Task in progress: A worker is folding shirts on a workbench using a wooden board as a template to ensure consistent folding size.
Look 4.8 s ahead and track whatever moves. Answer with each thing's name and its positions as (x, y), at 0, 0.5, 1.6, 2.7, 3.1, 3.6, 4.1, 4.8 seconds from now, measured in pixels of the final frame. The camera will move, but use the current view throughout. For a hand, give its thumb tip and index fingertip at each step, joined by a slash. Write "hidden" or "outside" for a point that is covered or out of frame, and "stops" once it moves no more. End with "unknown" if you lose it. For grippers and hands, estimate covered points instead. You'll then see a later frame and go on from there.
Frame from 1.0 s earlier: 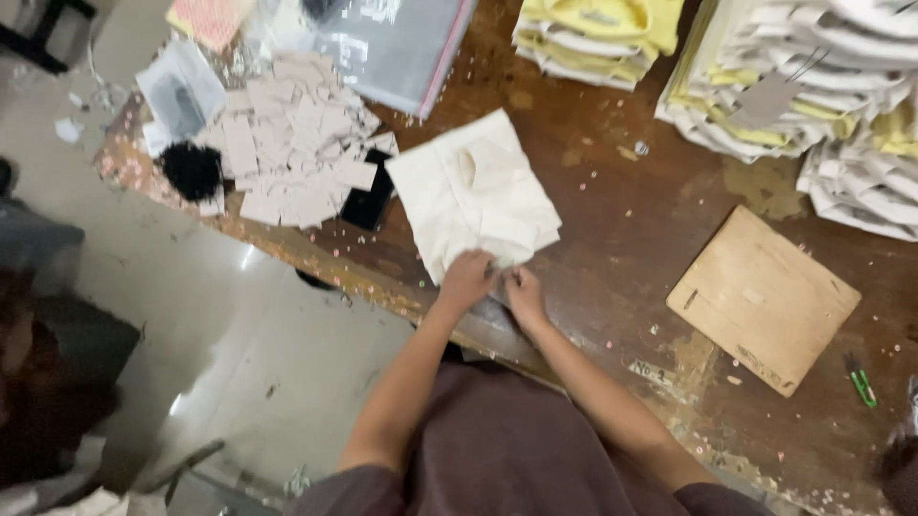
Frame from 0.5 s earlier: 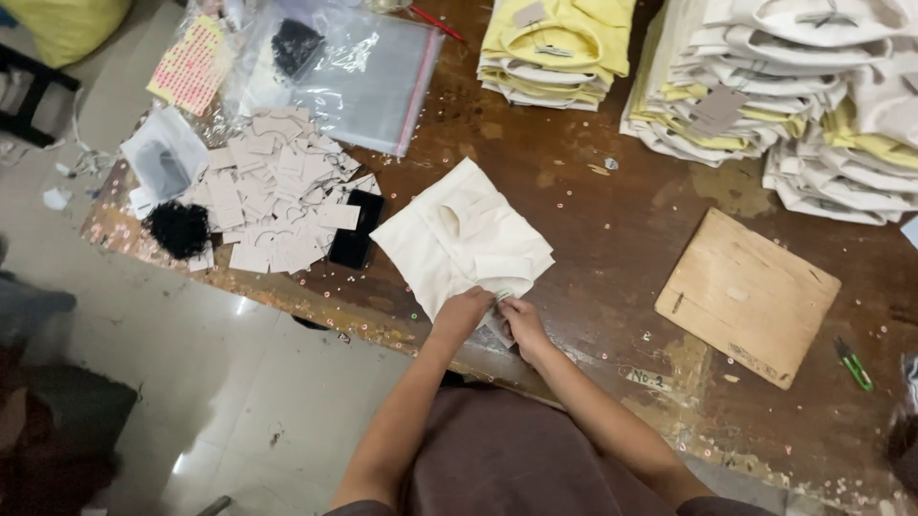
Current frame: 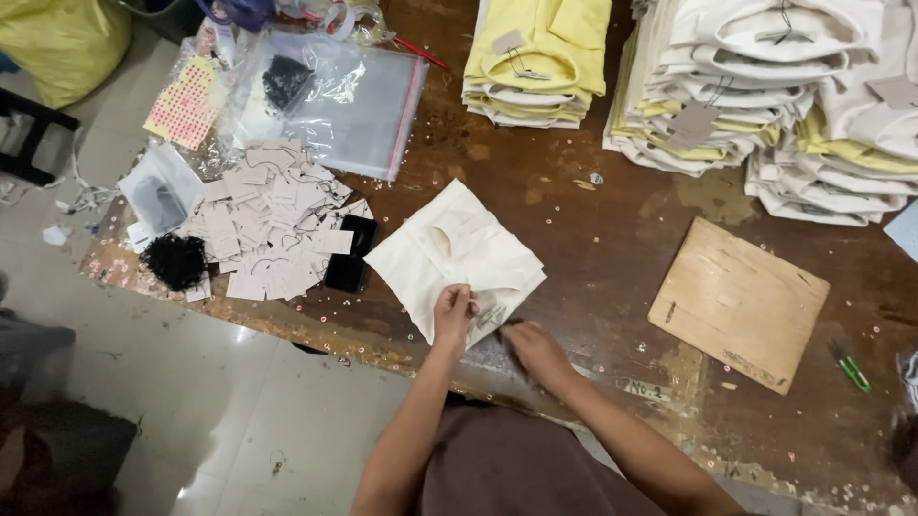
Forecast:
folded cream shirt: (456, 264) (455, 264) (450, 265) (450, 265) (451, 261) (453, 239) (461, 252) outside
beige hang tag with black string: (495, 347) (498, 352) (495, 346) (495, 347) (495, 343) (476, 308) (458, 275) outside
left hand: (467, 287)/(469, 289) (476, 300)/(481, 287) (489, 312)/(489, 315) (488, 312)/(488, 321) (489, 314)/(486, 308) (444, 294)/(444, 278) (449, 275)/(416, 275) outside
right hand: (510, 342)/(502, 331) (504, 329)/(509, 331) (496, 314)/(491, 313) (497, 313)/(494, 312) (504, 328)/(506, 306) (509, 269)/(507, 260) (491, 237)/(511, 235) outside

